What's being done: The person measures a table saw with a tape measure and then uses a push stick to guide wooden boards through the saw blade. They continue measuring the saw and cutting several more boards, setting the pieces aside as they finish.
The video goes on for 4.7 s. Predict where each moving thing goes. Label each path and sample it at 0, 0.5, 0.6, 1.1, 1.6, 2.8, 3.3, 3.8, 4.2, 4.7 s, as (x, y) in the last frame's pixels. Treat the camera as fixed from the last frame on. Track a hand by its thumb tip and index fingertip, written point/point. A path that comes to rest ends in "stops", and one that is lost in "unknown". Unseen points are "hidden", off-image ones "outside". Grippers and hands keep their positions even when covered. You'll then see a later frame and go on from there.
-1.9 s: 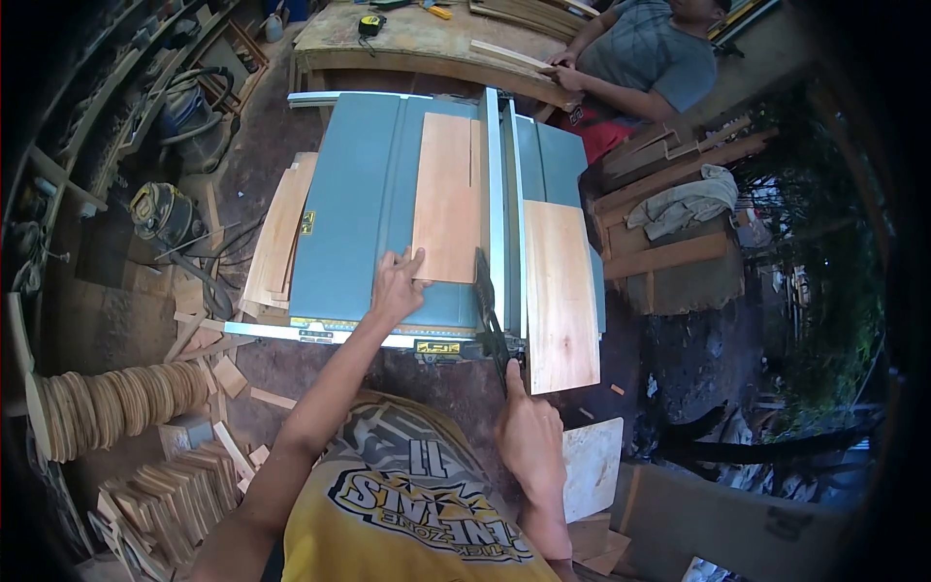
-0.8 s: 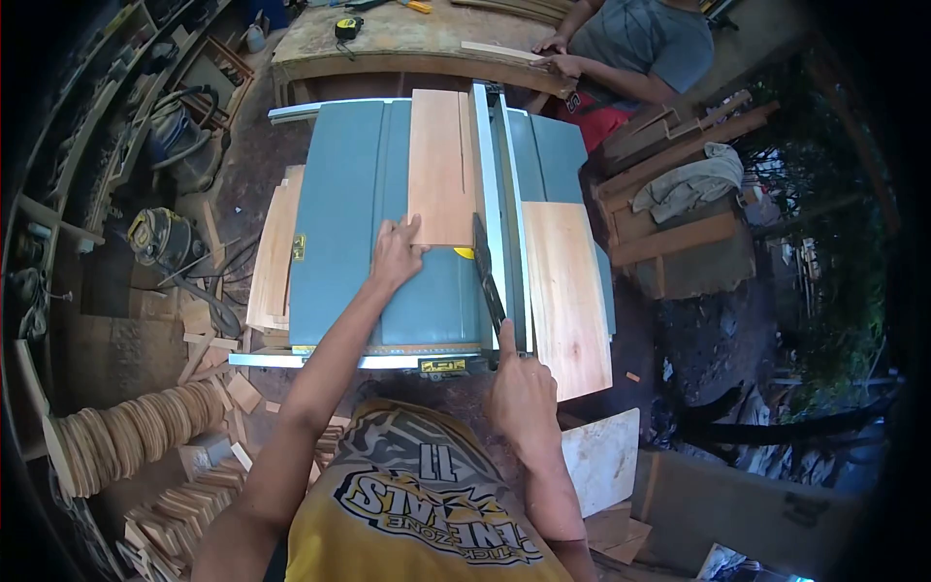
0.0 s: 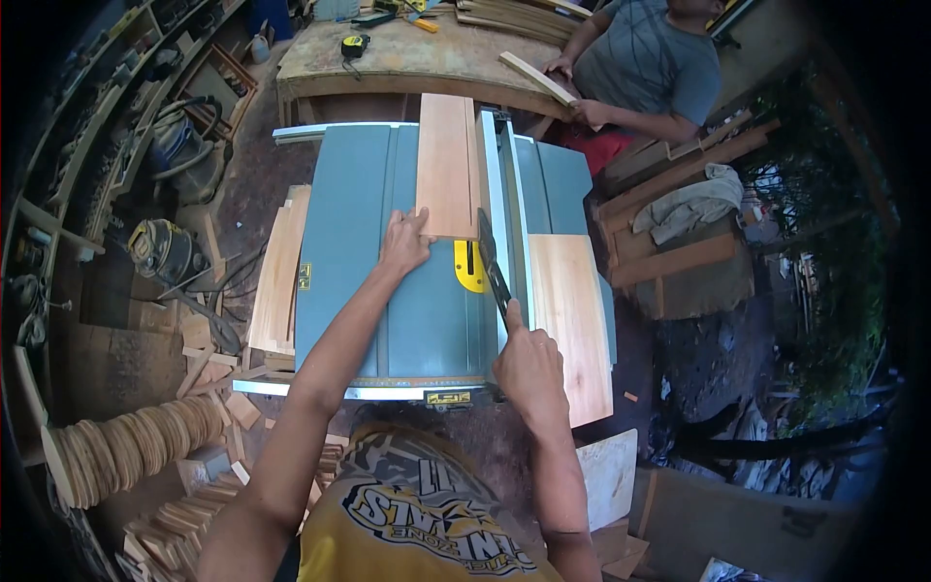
black push stick: (493, 265) (486, 173) (482, 139) (471, 90) (414, 406) (496, 466) (496, 465) (505, 453) (505, 443) (511, 435)
reddish wooden board: (447, 166) (440, 142) (435, 143) (359, 239) (342, 285) (459, 404) (460, 388) (461, 363) (462, 347) (461, 328)
thin wooden strip: hidden (462, 97) (461, 81) (450, 39) hidden hidden hidden hidden hidden hidden
left hand: (429, 239)/(424, 210) (422, 211)/(418, 184) (414, 212)/(412, 185) (330, 344)/(324, 314) (376, 383)/(330, 342) (441, 497)/(435, 458) (441, 481)/(436, 439) (442, 458)/(437, 412) (443, 444)/(436, 395) (442, 425)/(439, 374)
right hand: (517, 349)/(520, 307) (513, 220)/(507, 201) (508, 173)/(502, 163) (515, 125)/(501, 111) (493, 480)/(487, 446) (524, 535)/(531, 507) (521, 534)/(531, 506) (528, 526)/(538, 496) (531, 519)/(539, 489) (537, 512)/(543, 483)

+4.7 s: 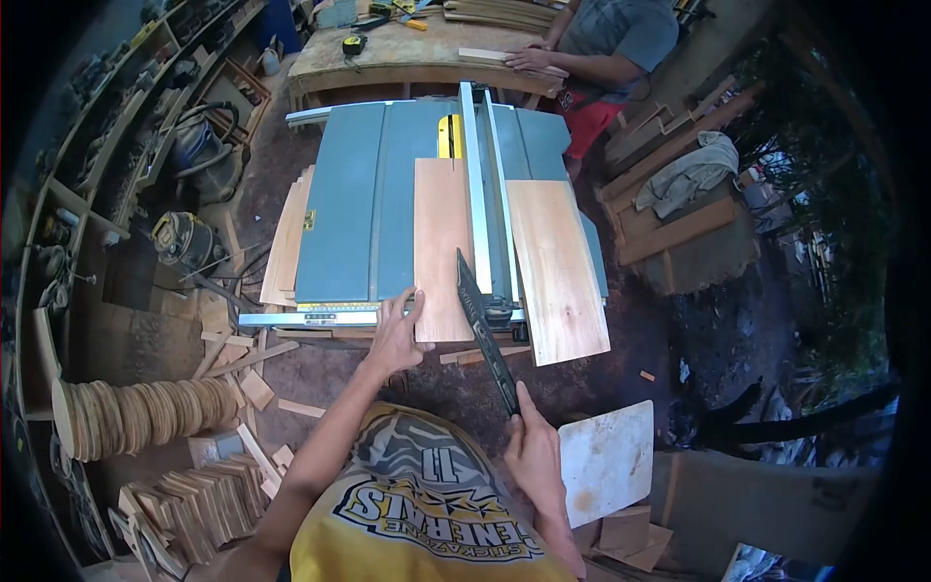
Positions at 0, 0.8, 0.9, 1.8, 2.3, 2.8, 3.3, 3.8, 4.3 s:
black push stick: (484, 329) (480, 340) (478, 334) (471, 284) (468, 251) (465, 218) (464, 196) (461, 173) (454, 89)
reddish wooden board: (442, 247) (442, 216) (441, 214) (439, 187) (439, 166) (439, 150) (437, 136) (435, 122) (422, 107)
left hand: (429, 349)/(422, 290) (429, 310)/(417, 253) (429, 306)/(415, 250) (426, 269)/(410, 237) (425, 243)/(412, 212) (425, 219)/(413, 192) (425, 200)/(421, 174) (425, 182)/(422, 158) (406, 161)/(407, 140)
right hand: (519, 422)/(523, 386) (497, 473)/(513, 408) (487, 469)/(510, 402) (477, 413)/(501, 346) (478, 364)/(500, 303) (484, 324)/(498, 269) (481, 284)/(496, 237) (486, 244)/(495, 205) (479, 111)/(476, 109)

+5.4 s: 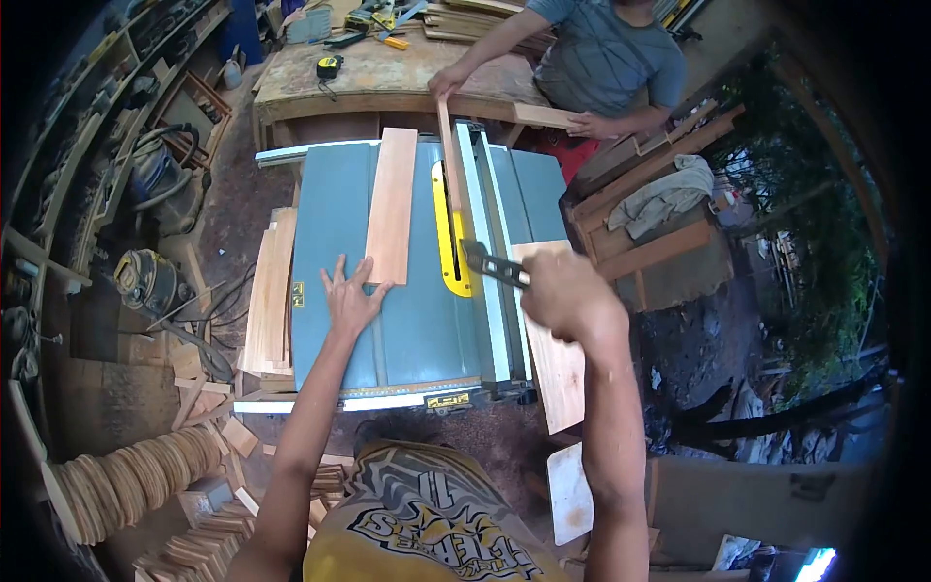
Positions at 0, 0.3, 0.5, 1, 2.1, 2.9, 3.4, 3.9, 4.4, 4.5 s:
black push stick: (498, 266) (474, 174) (493, 131) (451, 407) (506, 441) (520, 438) (526, 426) (556, 410) (539, 444) (538, 449)
reddish wooden board: (391, 204) (389, 206) (386, 212) (379, 300) (464, 392) (462, 367) (462, 357) (461, 341) (458, 320) (458, 317)
left hand: (391, 285)/(368, 262) (396, 288)/(367, 263) (397, 301)/(365, 277) (417, 400)/(379, 364) (473, 486)/(447, 447) (470, 461)/(445, 417) (469, 452)/(445, 407) (466, 438)/(441, 391) (466, 417)/(437, 370) (465, 413)/(437, 366)
right hand: (542, 285)/(535, 282) (508, 176)/(515, 187) (536, 160)/(520, 147) (529, 485)/(519, 447) (538, 514)/(541, 479) (554, 509)/(556, 479) (559, 503)/(564, 471) (580, 492)/(586, 460) (572, 530)/(581, 490) (574, 539)/(579, 499)

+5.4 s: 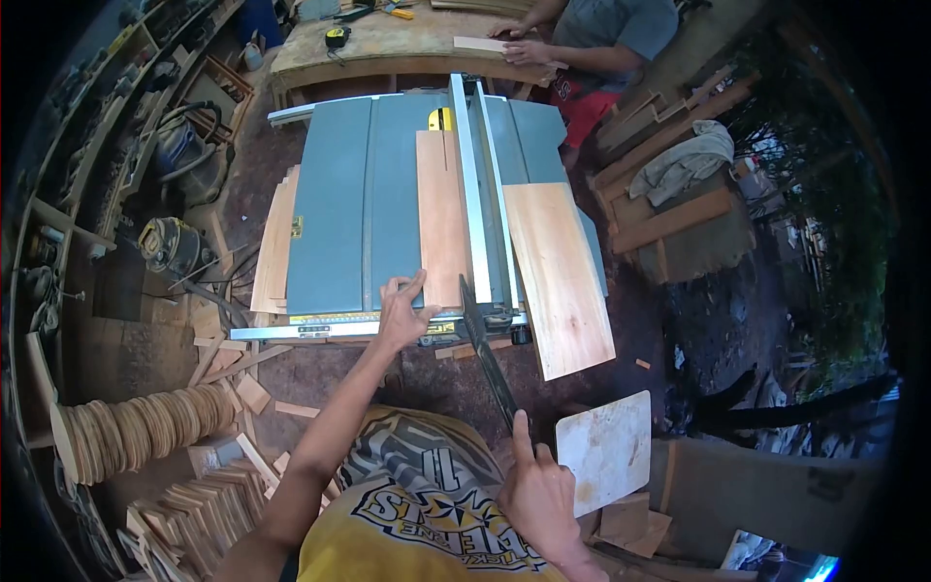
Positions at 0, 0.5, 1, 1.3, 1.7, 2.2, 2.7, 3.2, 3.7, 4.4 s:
black push stick: (486, 349) (481, 330) (472, 298) (470, 280) (468, 258) (466, 228) (463, 202) (458, 178) (451, 109) (457, 48)
reddish wooden board: (442, 217) (439, 202) (438, 187) (436, 176) (436, 164) (435, 146) (433, 131) (431, 119) (416, 90) (351, 191)
thin wooden strip: hidden hidden hidden hidden hidden hidden hidden hidden (421, 45) outside
left hand: (438, 314)/(419, 273) (438, 292)/(418, 264) (437, 273)/(418, 246) (435, 259)/(419, 233) (424, 244)/(419, 219) (423, 221)/(419, 199) (421, 200)/(418, 181) (421, 182)/(417, 164) (404, 144)/(409, 131) (341, 282)/(317, 253)
right hand: (519, 474)/(527, 416) (508, 458)/(518, 398) (491, 427)/(505, 366) (484, 410)/(502, 345) (487, 380)/(500, 324) (480, 340)/(497, 284) (478, 302)/(494, 252) (479, 267)/(490, 223) (475, 153)/(473, 133) (505, 76)/(491, 59)

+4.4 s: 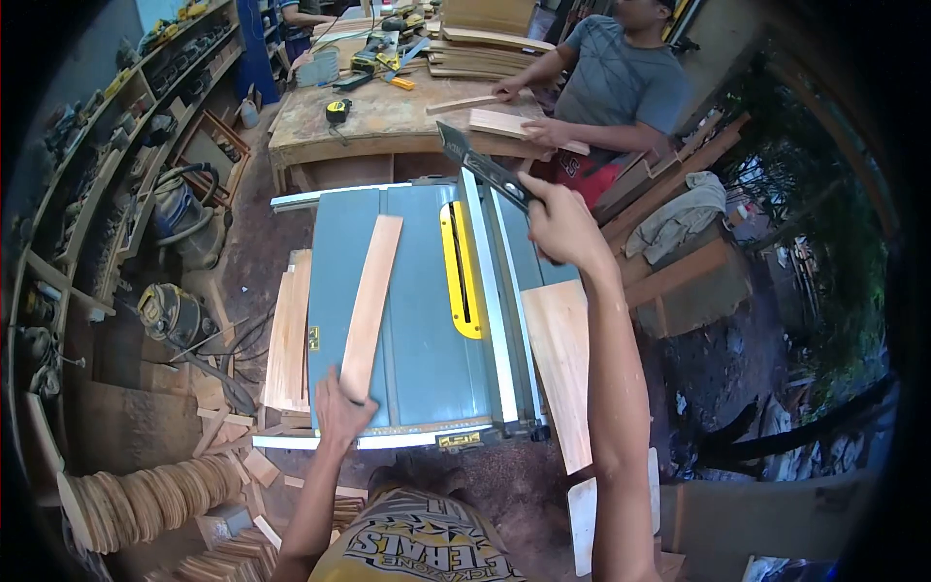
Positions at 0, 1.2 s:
black push stick: (487, 167) (495, 467)
reddish wooden board: (370, 306) (478, 425)
left hand: (367, 399)/(340, 370) (486, 520)/(465, 484)
right hand: (539, 207)/(521, 179) (525, 537)/(528, 501)

